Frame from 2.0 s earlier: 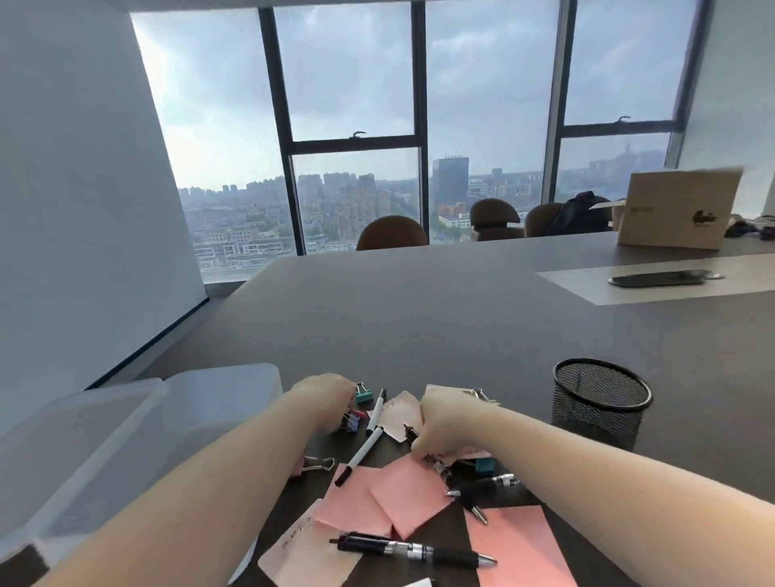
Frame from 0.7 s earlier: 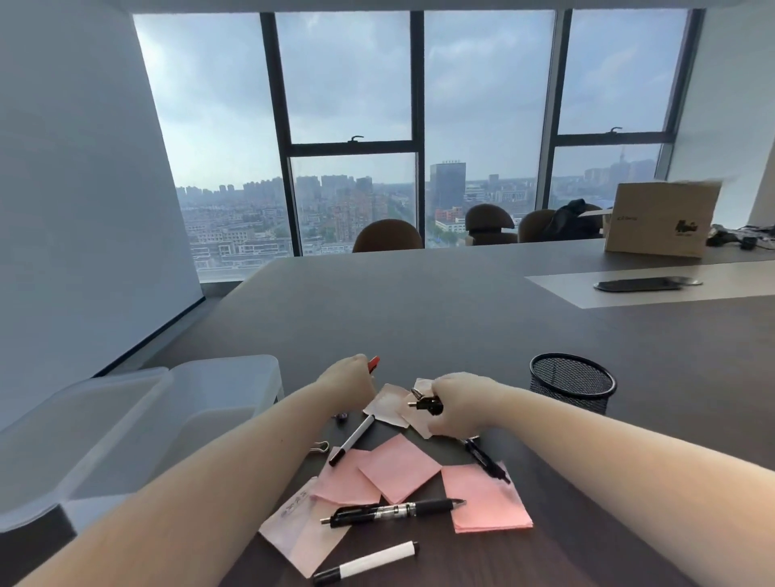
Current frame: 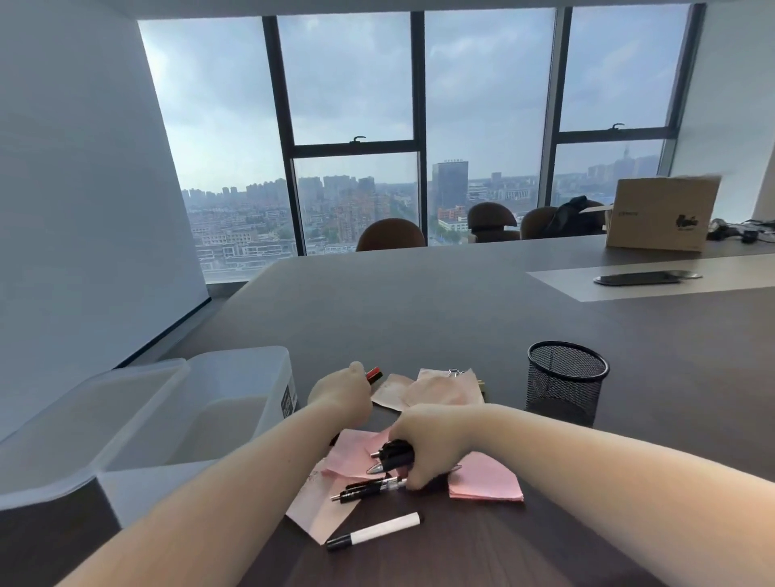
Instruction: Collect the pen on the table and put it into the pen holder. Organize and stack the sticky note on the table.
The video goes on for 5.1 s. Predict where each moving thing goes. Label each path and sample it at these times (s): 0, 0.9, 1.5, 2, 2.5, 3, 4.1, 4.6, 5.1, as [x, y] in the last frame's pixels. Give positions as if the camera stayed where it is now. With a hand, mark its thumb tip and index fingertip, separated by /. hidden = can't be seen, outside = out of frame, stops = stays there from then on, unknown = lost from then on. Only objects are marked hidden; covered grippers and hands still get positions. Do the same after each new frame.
black click pen: [406, 450] [421, 411] [479, 363] [469, 363] [457, 367] [586, 300] [558, 349] stops
black click pen: [406, 460] [419, 421] [487, 370] [478, 370] [469, 371] [600, 300] [589, 357] stops
black click pen: [387, 484] [416, 422] [489, 375] [471, 373] [464, 373] [591, 306] [568, 349] stops
red-capped marker: [366, 380] [365, 411] [391, 435] [384, 380] [399, 374] [532, 294] hidden [547, 360] [547, 360]
white marker with black cap: [361, 385] [361, 410] [389, 444] [380, 386] [398, 379] [534, 296] hidden hidden hidden
white marker with black cap: [343, 418] [352, 426] [380, 451] [379, 394] [397, 386] [536, 303] hidden hidden hidden
white marker with black cap: [374, 531] [374, 531] [368, 483] [377, 412] [395, 399] [540, 314] hidden hidden hidden
left hand: [362, 385]/[354, 381] [392, 447]/[366, 454] [412, 451]/[389, 443] [410, 360]/[396, 382] [422, 354]/[401, 382] [558, 268]/[548, 292] [399, 353]/[395, 353] [402, 426]/[372, 413] [399, 452]/[373, 423]
right hand: [406, 480]/[410, 460] [436, 429]/[427, 426] [453, 355]/[472, 367] [429, 342]/[451, 365] [425, 353]/[449, 365] [562, 268]/[580, 296] [465, 313]/[468, 319] [436, 407]/[434, 366] [439, 392]/[442, 370]

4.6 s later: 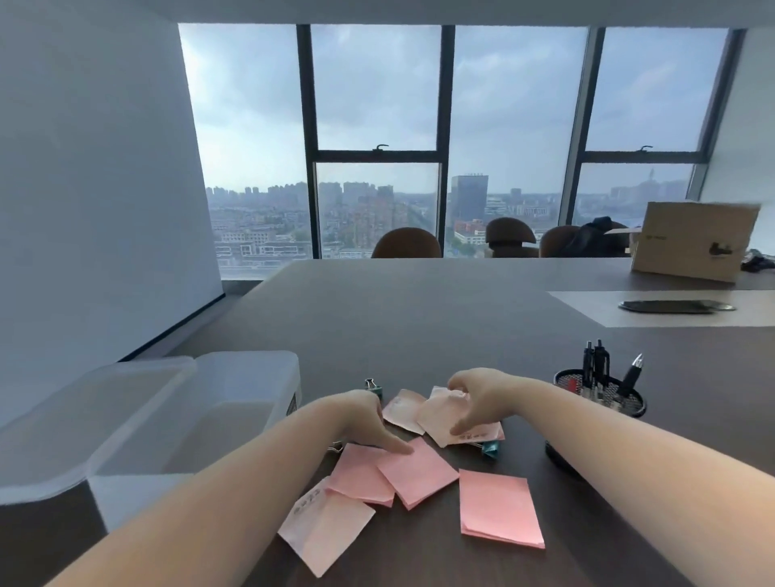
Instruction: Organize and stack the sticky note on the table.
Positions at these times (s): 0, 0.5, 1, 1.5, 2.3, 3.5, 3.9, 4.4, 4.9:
pink sticky note: [361, 474] [361, 484] [398, 370] [419, 402] [415, 413] [367, 389] [368, 392] [371, 370] [363, 398]
pink sticky note: [417, 472] [417, 472] [396, 414] [404, 436] [403, 446] [365, 435] [364, 438] [364, 419] [368, 463]
pale pink written notes: [458, 419] [459, 413] [454, 365] [450, 391] [442, 386] [413, 366] [409, 378] [416, 365] [450, 412]
small pale pink note: [404, 410] [404, 410] [404, 410] [404, 410] [404, 410] [404, 410] [407, 392] [418, 378] [464, 459]
left hand: [412, 448]/[379, 429] [406, 476]/[380, 440] [397, 389]/[400, 381] [417, 417]/[398, 397] [418, 427]/[389, 405] [367, 404]/[364, 392] [367, 403]/[362, 393] [369, 382]/[370, 370] [367, 418]/[355, 405]
right hand: [448, 429]/[449, 385] [453, 413]/[456, 390] [457, 363]/[455, 355] [443, 397]/[450, 378] [444, 408]/[447, 375] [410, 365]/[409, 369] [404, 392]/[407, 388] [415, 371]/[416, 366] [461, 425]/[457, 410]

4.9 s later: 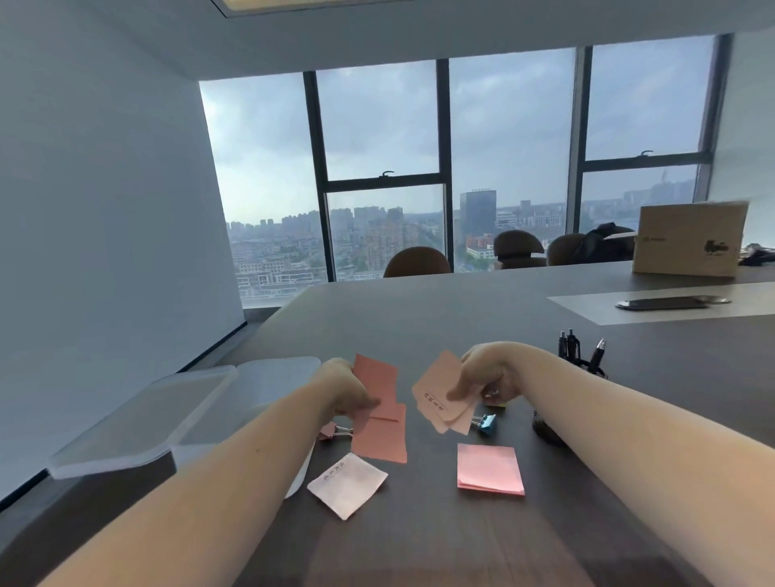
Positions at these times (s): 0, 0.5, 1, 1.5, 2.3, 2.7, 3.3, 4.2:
pink sticky note: [374, 385] [376, 461] [386, 448] [384, 379] [409, 406] [409, 414] [409, 412] [405, 407]
pink sticky note: [380, 434] [366, 507] [376, 498] [399, 423] [411, 415] [412, 424] [412, 419] [409, 415]
pink sticky note pad: [489, 468] [502, 479] [484, 470] [428, 415] [416, 419] [415, 428] [414, 421] [411, 417]
pale pink written note: [348, 485] [336, 492] [356, 486] [379, 462] [414, 426] [416, 437] [414, 426] [411, 421]
pale pink written notes: [444, 392] [476, 460] [471, 446] [432, 392] [416, 411] [412, 416] [411, 413] [407, 408]
small pale pink note: [444, 410] [482, 507] [475, 483] [434, 418] [414, 409] [403, 402] [402, 391] [393, 376]
left hand: [377, 400]/[368, 392] [370, 473]/[355, 453] [379, 461]/[374, 446] [398, 388]/[399, 380] [413, 422]/[415, 391] [428, 417]/[404, 393] [408, 403]/[399, 389] [371, 363]/[385, 386]
right hand: [455, 404]/[452, 393] [486, 479]/[490, 451] [482, 466]/[470, 445] [426, 416]/[417, 389] [412, 380]/[425, 361] [410, 371]/[424, 367] [418, 376]/[420, 385] [404, 402]/[404, 381]

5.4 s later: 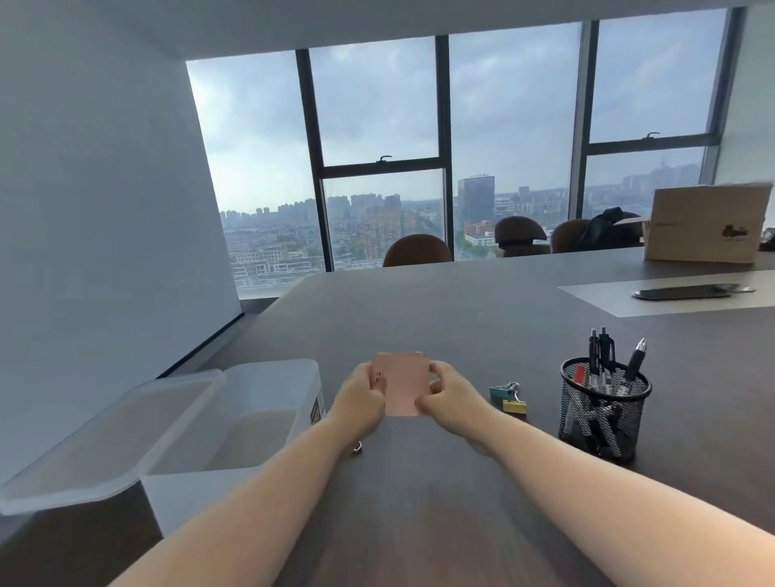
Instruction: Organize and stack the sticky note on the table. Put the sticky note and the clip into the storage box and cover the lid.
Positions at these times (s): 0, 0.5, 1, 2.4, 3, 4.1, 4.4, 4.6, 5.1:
pink sticky note: [400, 384] [330, 407] [272, 426] [252, 427] stops
pink sticky note: [400, 386] [333, 410] [274, 431] hidden hidden hidden hidden hidden hidden
pink sticky note pad: [401, 387] [333, 412] [274, 433] hidden hidden hidden hidden hidden hidden
pale pink written note: [400, 387] [333, 411] [274, 432] hidden hidden hidden hidden hidden hidden
pale pink written notes: [400, 384] [331, 404] [275, 422] [252, 423] stops
small pale pink note: [400, 385] [334, 407] [276, 427] hidden hidden hidden hidden hidden hidden
pink binder clip: [333, 444] [333, 444] [333, 444] [349, 436] [361, 417] [352, 406] [353, 400] [362, 391] [378, 384]
blue binder clip: hidden hidden hidden [371, 420] [370, 405] [359, 396] [359, 390] [367, 383] [383, 378]
light blue binder clip: hidden hidden hidden [501, 426] [510, 394] [493, 389] [502, 387] [493, 379] [470, 378]
teal binder clip: [501, 393] [501, 393] [501, 393] [501, 393] hidden [466, 379] [464, 376] [462, 376] [453, 382]
yellow binder clip: [515, 407] [515, 407] [515, 407] [515, 407] [514, 387] [502, 389] [506, 388] [498, 380] [475, 380]
right hand: [425, 402]/[412, 370] [291, 396]/[307, 415] [297, 398]/[308, 410] [463, 428]/[468, 424] [476, 374]/[496, 372] [472, 382]/[487, 385] [490, 375]/[492, 381] [476, 358]/[486, 367] [432, 371]/[453, 372]

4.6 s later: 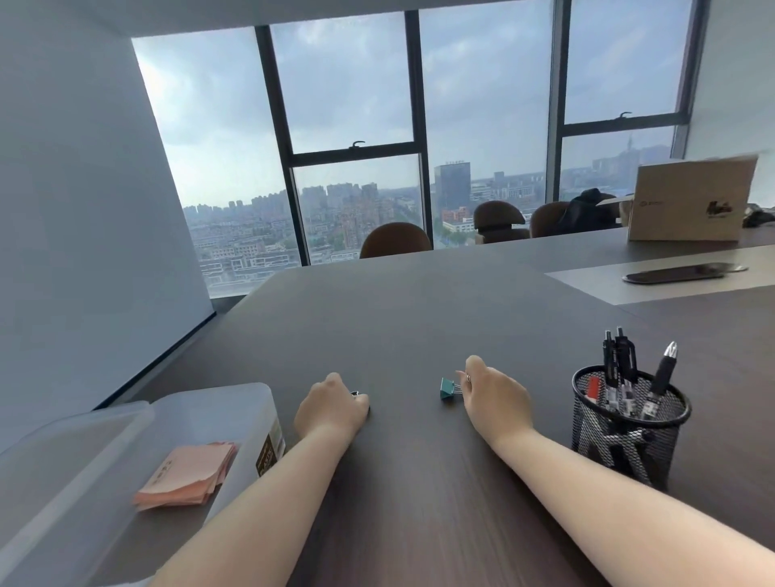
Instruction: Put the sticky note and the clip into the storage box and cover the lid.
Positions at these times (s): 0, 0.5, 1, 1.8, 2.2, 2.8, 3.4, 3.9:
pink binder clip: [329, 415] [350, 401] [349, 401] [98, 505] [90, 544] hidden hidden hidden
blue binder clip: [335, 405] [356, 395] [356, 394] [132, 485] [131, 519] hidden hidden hidden
teal binder clip: [361, 402] [373, 400] [373, 391] [161, 479] [162, 510] hidden hidden hidden
light blue binder clip: [488, 395] [460, 393] [460, 397] [181, 442] [177, 508] hidden hidden hidden
teal binder clip: [449, 389] [439, 394] [442, 395] [162, 463] [173, 527] hidden hidden hidden
yellow binder clip: [492, 392] [464, 389] [464, 393] [183, 450] [173, 535] hidden hidden hidden
translucent storage box lid: [58, 482] [58, 482] [58, 482] [58, 482] [58, 482] [42, 472] [81, 416] [222, 418]
left hand: [353, 394]/[338, 396] [382, 392]/[356, 383] [373, 391]/[368, 391] [147, 492]/[141, 490] [172, 537]/[153, 538] outside outside [33, 477]/[54, 494]
right hand: [465, 367]/[478, 377] [413, 384]/[439, 381] [443, 386]/[446, 383] [152, 443]/[149, 441] [145, 512]/[156, 515] [210, 468]/[221, 475] [237, 476]/[220, 499] [253, 454]/[242, 474]

